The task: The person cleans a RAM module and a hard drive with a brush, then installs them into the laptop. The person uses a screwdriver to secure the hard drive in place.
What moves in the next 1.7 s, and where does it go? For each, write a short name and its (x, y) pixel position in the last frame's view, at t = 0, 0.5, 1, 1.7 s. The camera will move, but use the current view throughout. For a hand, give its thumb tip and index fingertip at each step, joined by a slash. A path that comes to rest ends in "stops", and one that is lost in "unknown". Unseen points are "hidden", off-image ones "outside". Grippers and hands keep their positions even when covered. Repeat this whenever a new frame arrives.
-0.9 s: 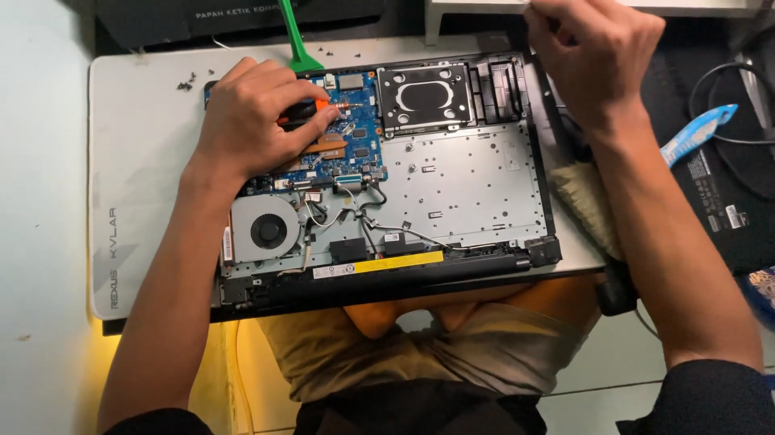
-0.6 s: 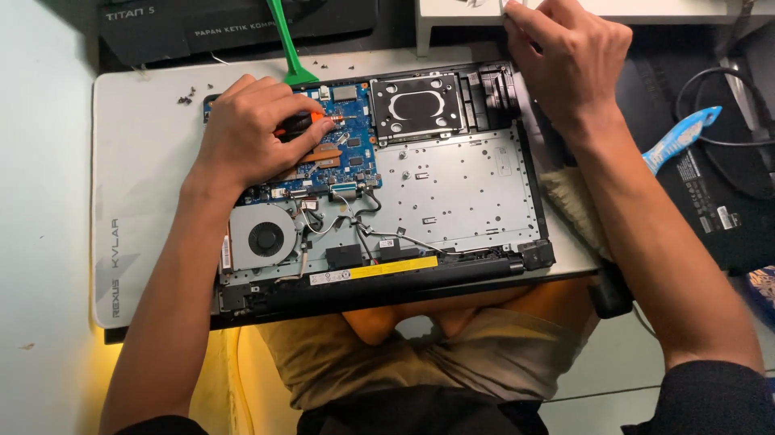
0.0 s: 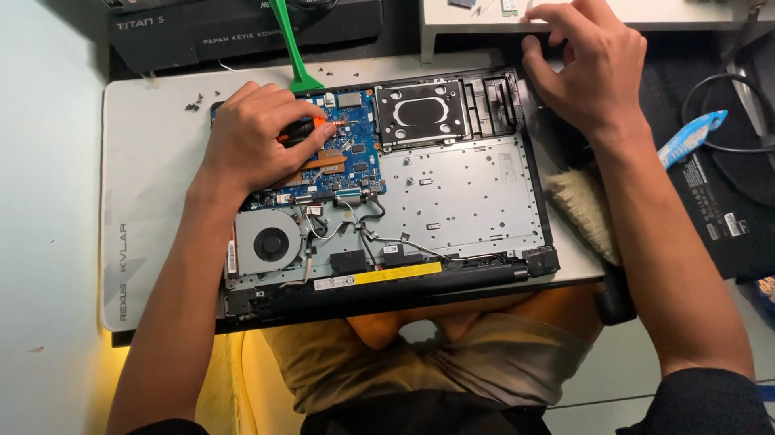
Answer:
orange and black screwdriver: (308, 126) (309, 120) (316, 125) (338, 158)
small black connector board: (461, 4) (461, 4) (456, 23) (435, 132)
left hand: (328, 125)/(318, 121) (331, 119)/(320, 116) (336, 120)/(324, 122) (356, 164)/(341, 148)
right hand: (533, 42)/(531, 20) (498, 42)/(496, 15) (459, 29)/(468, 18) (452, 143)/(439, 110)

